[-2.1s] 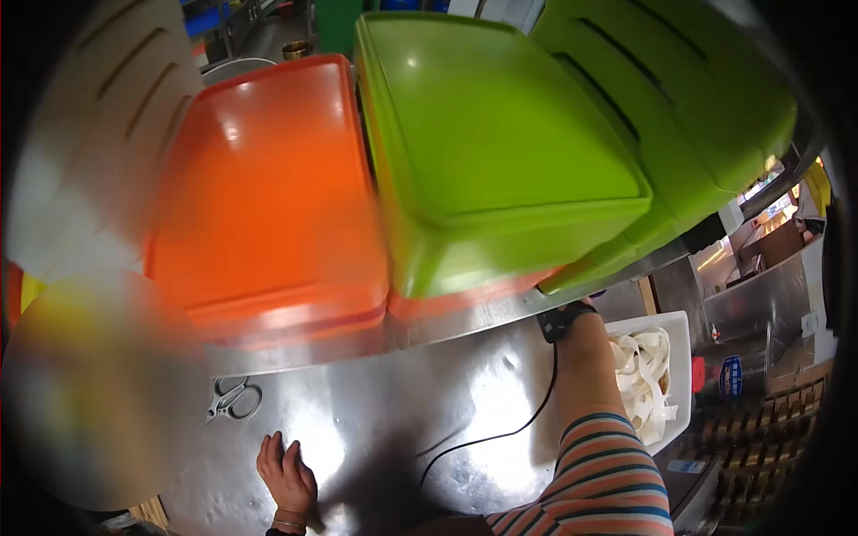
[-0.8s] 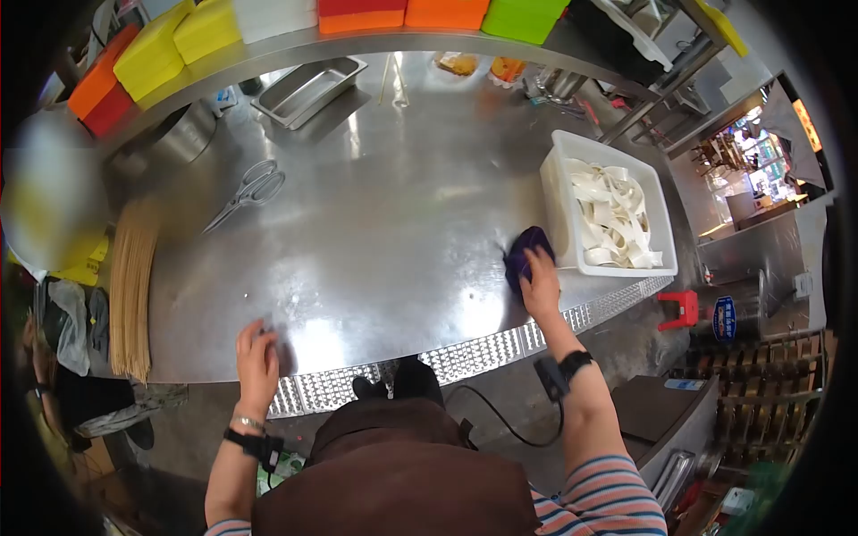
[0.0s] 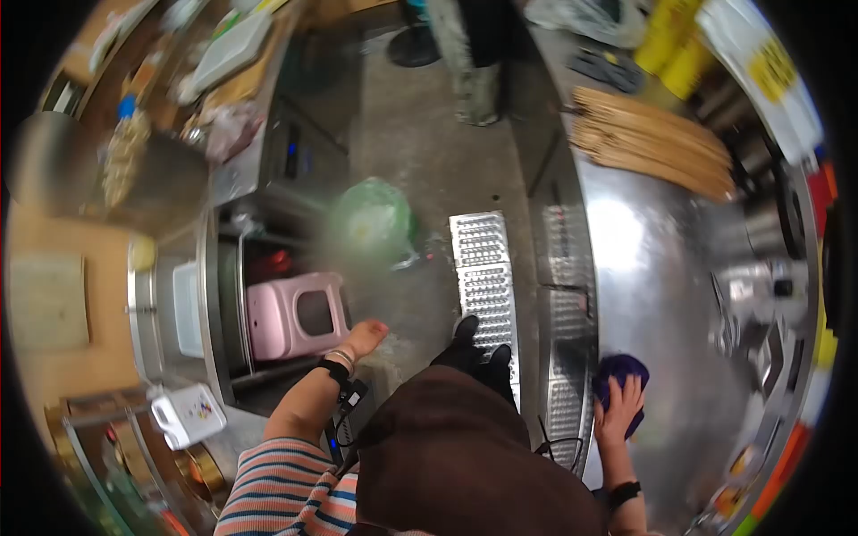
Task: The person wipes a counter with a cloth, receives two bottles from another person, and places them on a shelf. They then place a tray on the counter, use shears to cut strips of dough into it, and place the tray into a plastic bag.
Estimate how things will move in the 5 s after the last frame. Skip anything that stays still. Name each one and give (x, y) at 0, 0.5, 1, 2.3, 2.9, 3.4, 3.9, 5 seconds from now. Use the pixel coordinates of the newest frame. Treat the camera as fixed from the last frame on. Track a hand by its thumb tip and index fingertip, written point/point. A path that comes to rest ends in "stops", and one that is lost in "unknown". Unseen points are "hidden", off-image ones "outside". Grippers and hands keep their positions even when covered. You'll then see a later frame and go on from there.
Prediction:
purple cloth: (621, 386) (508, 301) (418, 209) (480, 305) (477, 299) (433, 226) (440, 336) (610, 521)
left hand: (384, 332)/(384, 330) (317, 285)/(319, 284) (325, 248)/(326, 251) (329, 260)/(328, 258) (368, 226)/(368, 221) (328, 244)/(332, 236) (359, 242)/(371, 233) (720, 342)/(733, 331)
right hand: (598, 403)/(613, 379) (506, 293)/(512, 279) (421, 200)/(424, 200) (490, 290)/(494, 300) (486, 287)/(491, 292) (440, 207)/(440, 211) (445, 304)/(449, 298) (599, 509)/(625, 509)

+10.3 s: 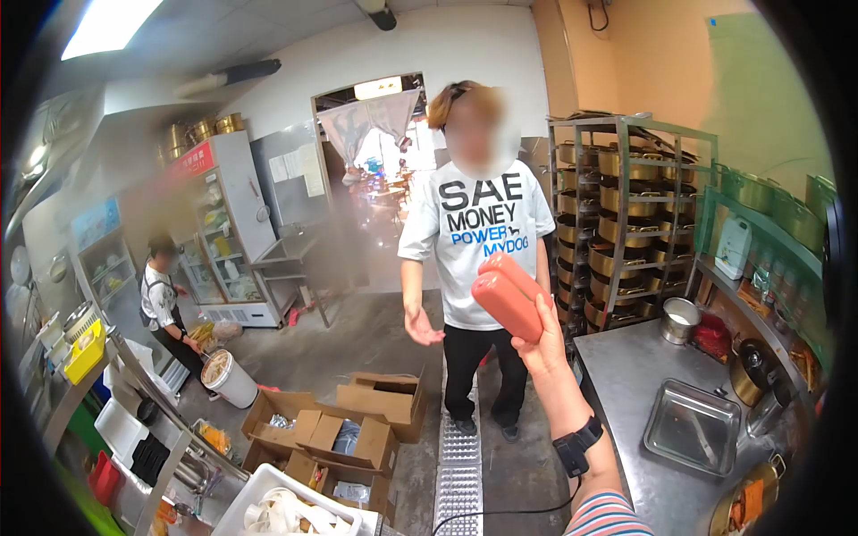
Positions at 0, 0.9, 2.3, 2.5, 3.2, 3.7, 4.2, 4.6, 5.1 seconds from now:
white tub of dough strips: (295, 512) (295, 512) (295, 512) (295, 512) (295, 512) (295, 512) (295, 512) (295, 512) (304, 535)

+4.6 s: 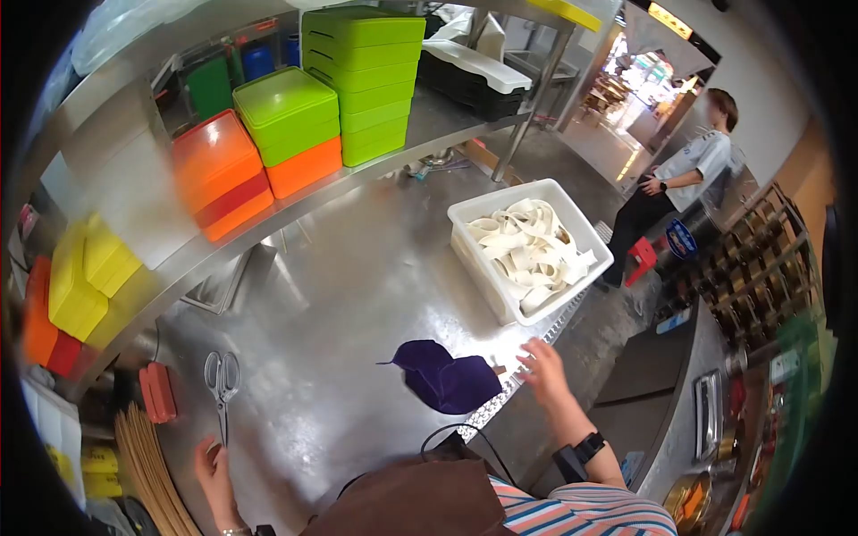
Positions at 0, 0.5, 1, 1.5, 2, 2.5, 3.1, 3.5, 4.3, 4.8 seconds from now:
purple cloth: (445, 377) (445, 377) (445, 377) (445, 377) (431, 370) (447, 310) (544, 243) (622, 329) (560, 275) (538, 296)
white tub of dough strips: (528, 251) (525, 251) (498, 257) (328, 274) stops
left hand: (223, 450)/(211, 435) (498, 302)/(467, 284) (479, 313)/(469, 293) (309, 354)/(302, 336) (229, 418)/(216, 407) (358, 400)/(346, 383) (364, 391)/(347, 380) stops
right hand: (531, 345)/(529, 339) (572, 281)/(561, 278) (562, 286)/(551, 281) (403, 289)/(394, 283) (440, 403)/(410, 374) (415, 312)/(404, 290) (536, 216)/(542, 206) (626, 298)/(624, 297) (549, 275)/(551, 259) (534, 303)/(532, 287)

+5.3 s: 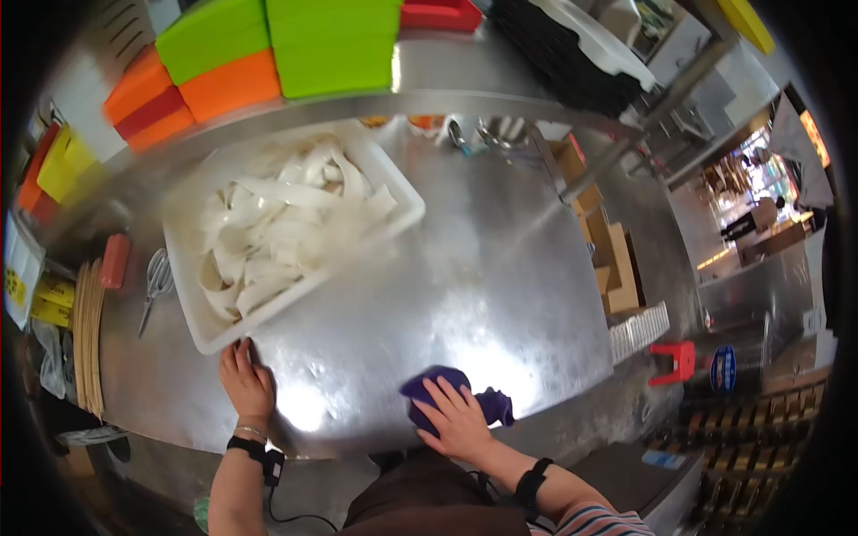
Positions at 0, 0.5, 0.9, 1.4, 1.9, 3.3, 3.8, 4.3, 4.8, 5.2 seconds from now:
purple cloth: (446, 398) (482, 193) (456, 272) (309, 511) (324, 414) (120, 298) (227, 376) (586, 365) (382, 379) (341, 397)
white tub of dough strips: (286, 228) (286, 228) (286, 228) (286, 228) (286, 228) (286, 228) (286, 228) (284, 229) (349, 223) (367, 219)
left hand: (252, 368)/(243, 342) (252, 366)/(242, 341) (254, 366)/(243, 341) (228, 477)/(213, 459) (217, 518)/(212, 511) (107, 381)/(105, 366) (134, 363)/(136, 349) (208, 311)/(200, 290) (299, 334)/(273, 293) (267, 347)/(256, 307)
right hand: (429, 421)/(426, 388) (451, 175)/(466, 159) (432, 304)/(428, 268) (317, 506)/(296, 488) (332, 441)/(323, 409) (126, 336)/(125, 312) (237, 417)/(227, 386) (574, 371)/(591, 353) (399, 419)/(381, 386) (359, 430)/(340, 399)

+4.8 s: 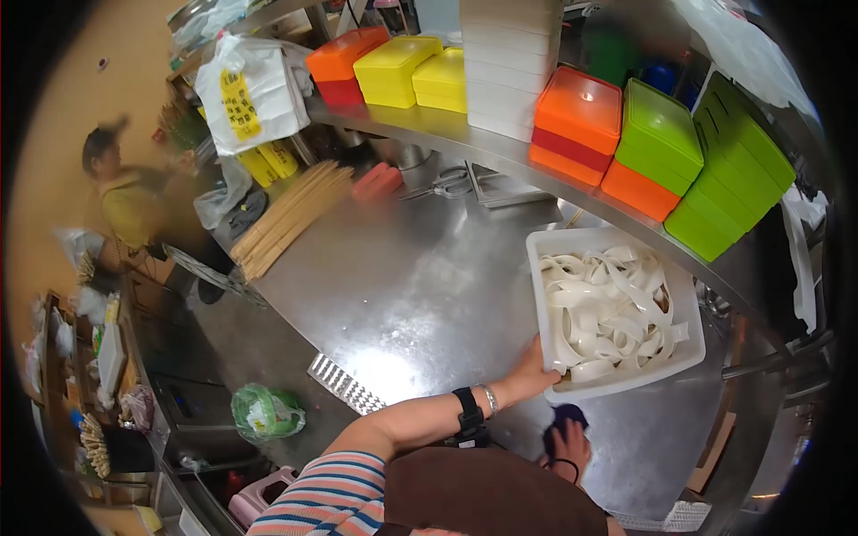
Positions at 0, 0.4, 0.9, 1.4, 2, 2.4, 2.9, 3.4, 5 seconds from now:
purple cloth: (564, 429) (541, 425) (416, 280) (298, 264) (537, 426) (658, 478) (642, 443) (638, 450) (638, 450)
white tub of dough strips: (611, 311) (629, 319) (636, 327) stops
left hand: (557, 370)/(551, 329) (528, 363)/(534, 330) (291, 269)/(291, 255) (276, 255)/(277, 245) (304, 270)/(303, 252) (413, 343)/(413, 306) (412, 345)/(414, 304) (397, 322)/(402, 298) (477, 10)/outside
right hand: (546, 461)/(557, 432) (523, 453)/(532, 425) (402, 309)/(410, 279) (287, 285)/(285, 263) (512, 444)/(535, 419) (647, 478)/(667, 473) (639, 437)/(661, 429) (533, 389)/(561, 368) (546, 21)/(568, 18)

